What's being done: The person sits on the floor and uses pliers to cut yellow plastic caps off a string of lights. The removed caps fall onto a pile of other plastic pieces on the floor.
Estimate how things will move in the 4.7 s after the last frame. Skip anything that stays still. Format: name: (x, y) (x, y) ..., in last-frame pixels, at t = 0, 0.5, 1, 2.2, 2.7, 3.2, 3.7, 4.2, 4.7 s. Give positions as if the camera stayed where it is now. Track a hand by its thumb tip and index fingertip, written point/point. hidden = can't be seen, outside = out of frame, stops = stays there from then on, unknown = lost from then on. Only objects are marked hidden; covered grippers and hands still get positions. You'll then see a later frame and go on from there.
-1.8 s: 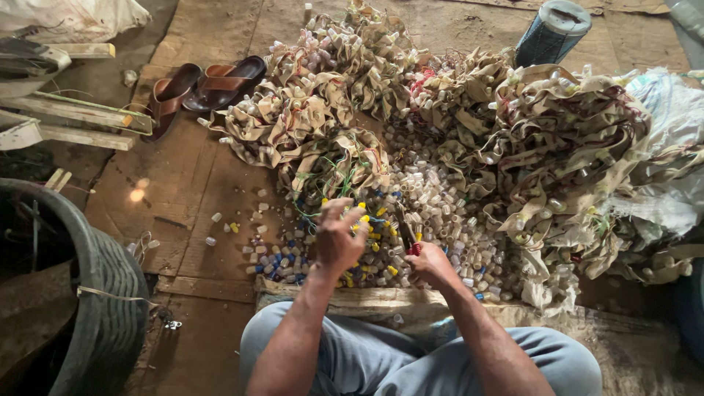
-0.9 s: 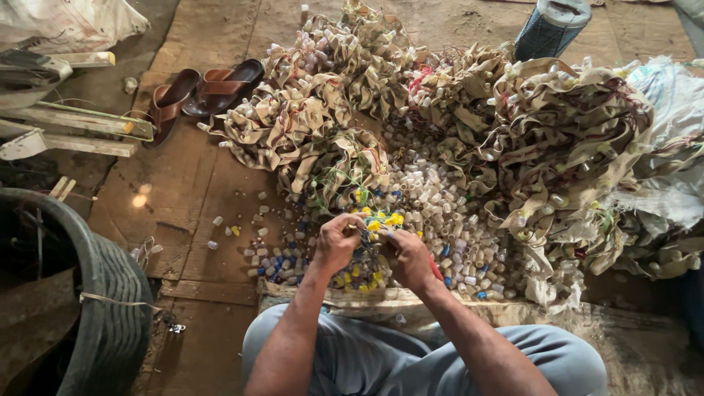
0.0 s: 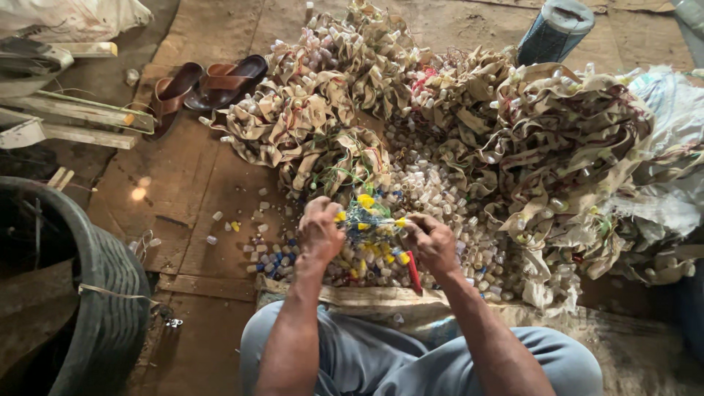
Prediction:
red-handled pliers: (412, 267) (412, 267) (412, 267) (412, 267) (409, 257) (406, 257) (383, 257) (378, 253) (379, 252)
left hand: (342, 230)/(339, 211) (385, 237)/(389, 228) (379, 235)/(385, 230) (367, 230)/(375, 212) (376, 228)/(377, 225) (374, 226)/(373, 224) (364, 214)/(359, 213) (358, 215)/(356, 213) (359, 222)/(361, 218)
right hand: (409, 224)/(405, 220) (401, 224)/(395, 237) (394, 227)/(389, 226) (403, 225)/(399, 229) (410, 259)/(431, 245) (407, 255)/(414, 259) (401, 263)/(405, 268) (395, 281)/(394, 271) (395, 278)/(398, 267)

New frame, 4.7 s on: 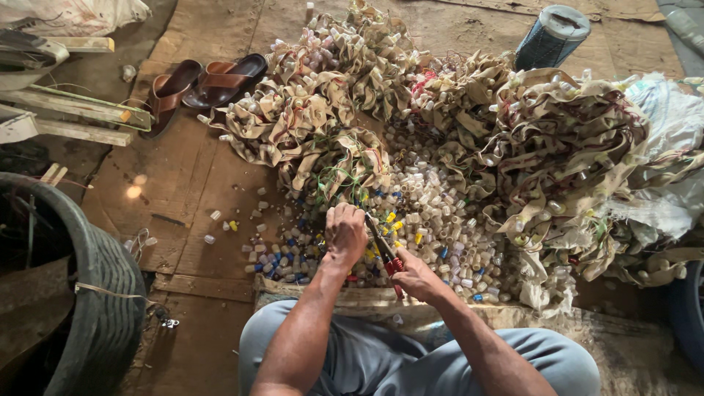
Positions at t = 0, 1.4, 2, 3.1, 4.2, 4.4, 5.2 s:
red-handled pliers: (384, 250) (415, 254) (427, 269) stops
left hand: (359, 222)/(360, 218) (366, 230)/(371, 227) (376, 234)/(367, 238) (378, 245)/(379, 241) (373, 239)/(380, 234) stops
right hand: (394, 277)/(397, 267) (408, 258)/(417, 257) (382, 245)/(384, 242) (394, 228)/(399, 246) (396, 225)/(393, 236) (397, 235)/(395, 228) (402, 225)/(397, 224)

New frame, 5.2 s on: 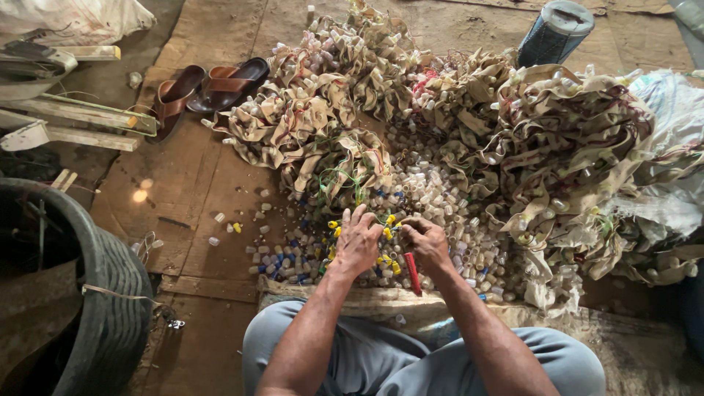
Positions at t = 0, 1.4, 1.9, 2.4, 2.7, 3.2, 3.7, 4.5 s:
red-handled pliers: (410, 264) (397, 248) (396, 248) (394, 246) (402, 234) (414, 242) (406, 264) (406, 264)
left hand: (372, 237)/(379, 231) (371, 216)/(371, 220) (365, 211)/(364, 216) (367, 214)/(366, 217) (367, 214)/(366, 217) (369, 220)/(366, 212) (364, 233)/(356, 232) (344, 250)/(345, 232)
right hand: (404, 226)/(399, 225) (403, 256)/(402, 260) (402, 267)/(409, 272) (398, 265)/(409, 268) (398, 247)/(404, 260) (410, 249)/(412, 258) (405, 237)/(412, 225) (401, 222)/(400, 220)

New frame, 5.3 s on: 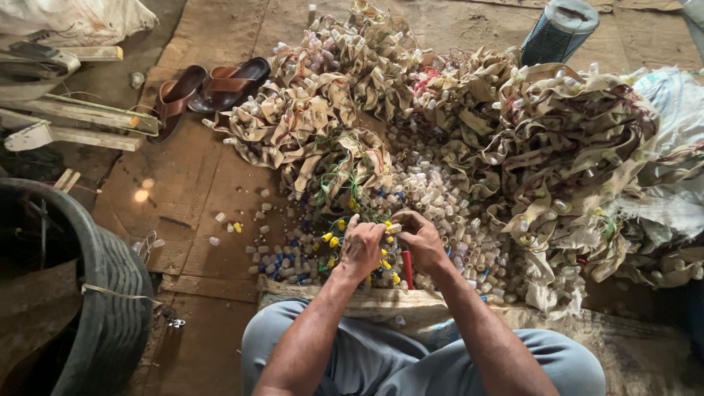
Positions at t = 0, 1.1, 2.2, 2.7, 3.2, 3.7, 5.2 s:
red-handled pliers: (407, 262) (407, 262) (409, 254) (420, 227) (388, 246) (385, 248) (423, 277)
left hand: (373, 238)/(382, 229) (374, 239)/(379, 230) (378, 226)/(377, 225) (375, 221)/(373, 218) (358, 210)/(357, 210) (365, 218)/(365, 216) (354, 242)/(364, 232)
right hand: (396, 231)/(394, 221) (398, 225)/(394, 223) (411, 260)/(430, 250) (426, 231)/(420, 236) (406, 269)/(407, 264) (400, 265)/(406, 261) (408, 231)/(412, 229)

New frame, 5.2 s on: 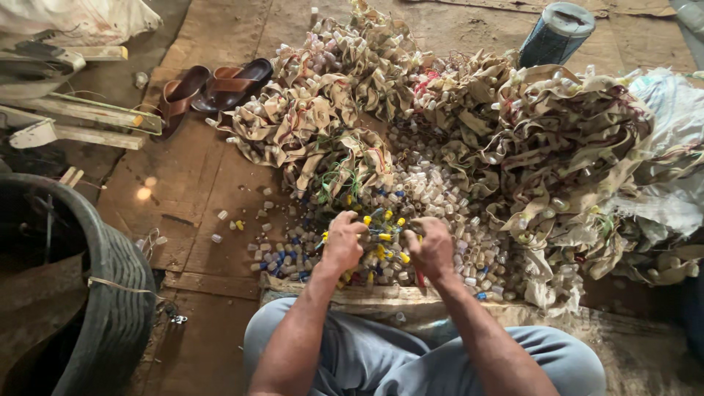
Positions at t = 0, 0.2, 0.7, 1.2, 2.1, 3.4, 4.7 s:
red-handled pliers: (418, 267) (418, 267) (418, 267) (418, 267) (418, 267) (418, 267) (401, 234)
left hand: (353, 239)/(363, 230) (358, 241)/(370, 229) (356, 235)/(366, 226) (369, 249)/(367, 223) (374, 237)/(378, 239) (381, 236)/(376, 236) (368, 214)/(368, 214)
right hand: (407, 229)/(411, 227) (370, 246)/(375, 239) (387, 233)/(388, 240) (410, 223)/(404, 238) (392, 229)/(389, 225) (399, 227)/(396, 227) (405, 248)/(408, 256)

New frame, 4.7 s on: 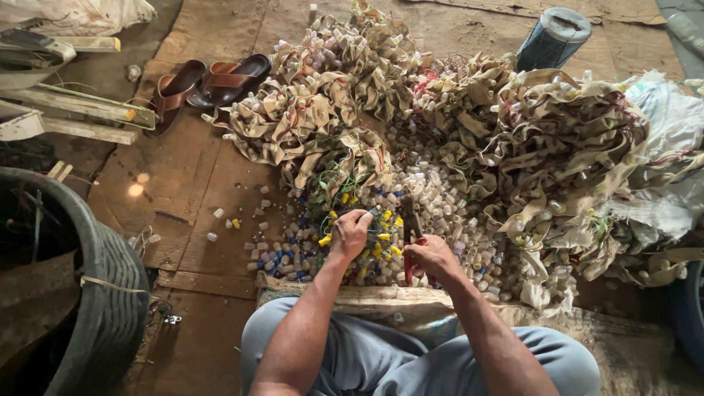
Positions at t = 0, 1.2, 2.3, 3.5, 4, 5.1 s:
red-handled pliers: (412, 235) (391, 237) (420, 254) (439, 254) stops
tangled light string with yellow caps: (364, 232) (362, 232) (366, 226) (365, 233) (362, 230) (355, 220)
left hand: (369, 214)/(369, 214) (365, 213)/(368, 215) (362, 225)/(361, 225) (367, 224)/(360, 224) (359, 216)/(356, 220) (385, 239)/(384, 219)
right hand: (405, 248)/(408, 257) (391, 256)/(397, 254) (416, 234)/(423, 223) (377, 248)/(380, 235) (385, 244)/(387, 232) (399, 223)/(394, 227)

